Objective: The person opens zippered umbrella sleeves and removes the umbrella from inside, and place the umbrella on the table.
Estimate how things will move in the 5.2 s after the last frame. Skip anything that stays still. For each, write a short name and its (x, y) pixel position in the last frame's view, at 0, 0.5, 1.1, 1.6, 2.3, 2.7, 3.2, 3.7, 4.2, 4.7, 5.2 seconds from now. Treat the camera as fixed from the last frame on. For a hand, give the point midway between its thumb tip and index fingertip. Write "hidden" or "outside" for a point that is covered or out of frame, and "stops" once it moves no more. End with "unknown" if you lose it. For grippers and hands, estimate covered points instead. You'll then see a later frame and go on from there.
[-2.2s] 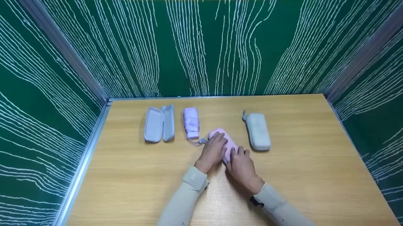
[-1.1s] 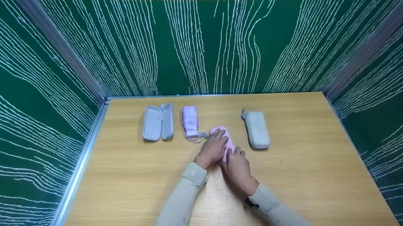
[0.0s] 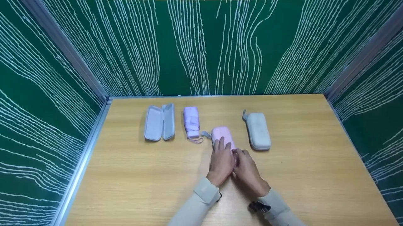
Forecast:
pink zippered umbrella case: (224, 145) (225, 145) (224, 143) (223, 143) (223, 143) (222, 143) (221, 143) (221, 143) (221, 141) (220, 137) (218, 138)
pink folded umbrella: hidden hidden hidden (229, 144) (227, 143) (227, 142) (226, 142) (225, 141) (226, 139) (225, 137) (224, 136)
left hand: (239, 147) (242, 150) (238, 148) (232, 145) (225, 146) (223, 146) (219, 147) (218, 147) (219, 145) (219, 143) (216, 140)
right hand: (241, 155) (246, 156) (245, 155) (244, 153) (246, 150) (245, 149) (241, 146) (235, 146) (233, 141) (233, 138) (236, 138)

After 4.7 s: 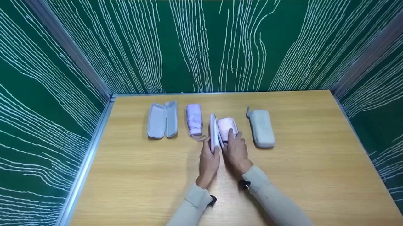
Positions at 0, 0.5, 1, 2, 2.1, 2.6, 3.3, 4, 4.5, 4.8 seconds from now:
pink zippered umbrella case: (223, 135) (222, 136) (221, 136) (217, 128) (217, 128) (217, 124) (217, 122) (216, 121) stops
pink folded umbrella: (228, 134) (228, 133) (232, 129) (243, 120) stops
left hand: (222, 140) (219, 138) (215, 136) (211, 128) (211, 127) (212, 122) (214, 120) (215, 127) (216, 130) (226, 132)
right hand: (236, 135) (239, 135) (244, 131) (254, 121) (253, 121) (249, 124) (247, 123) (250, 128) (260, 131) (269, 131)

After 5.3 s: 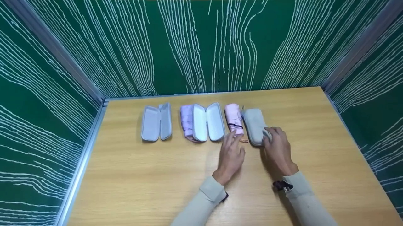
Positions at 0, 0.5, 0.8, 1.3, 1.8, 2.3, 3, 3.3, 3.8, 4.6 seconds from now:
grey-green zippered umbrella case: (256, 127) (256, 127) (256, 127) (257, 127) (257, 127) (256, 129) (257, 131) (257, 132) (258, 135) (259, 136)
left hand: (250, 140) (263, 144) (269, 144) (272, 148) (270, 148) (270, 147) (268, 148) (266, 150) stops
right hand: (273, 131) (280, 135) (281, 136) (282, 135) (282, 133) (279, 130) (278, 123) (279, 120) (280, 121) (283, 120)

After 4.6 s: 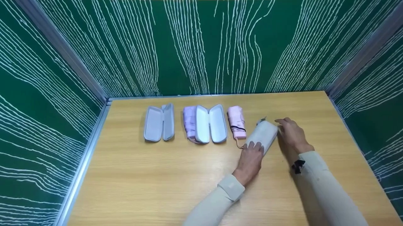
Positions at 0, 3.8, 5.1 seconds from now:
left hand: (267, 150) (262, 157) (262, 155)
right hand: (287, 124) (277, 126) (285, 127)

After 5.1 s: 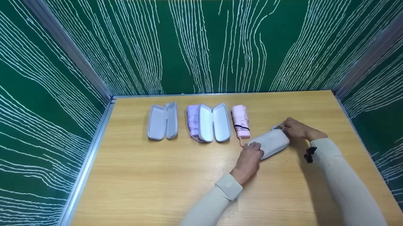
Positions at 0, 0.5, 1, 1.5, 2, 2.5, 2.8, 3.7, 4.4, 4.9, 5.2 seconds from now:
right hand: (290, 127) (290, 130) (288, 129) (293, 133) (297, 137) (301, 140) (302, 141) (301, 141) (298, 144) (298, 146) (295, 146)

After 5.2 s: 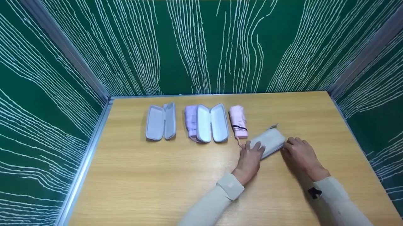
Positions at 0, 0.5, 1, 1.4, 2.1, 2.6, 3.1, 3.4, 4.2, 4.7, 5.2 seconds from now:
right hand: (292, 146) (289, 148) (286, 149) (283, 151) (283, 150) (285, 151) (281, 151) (280, 152) (277, 157) stops

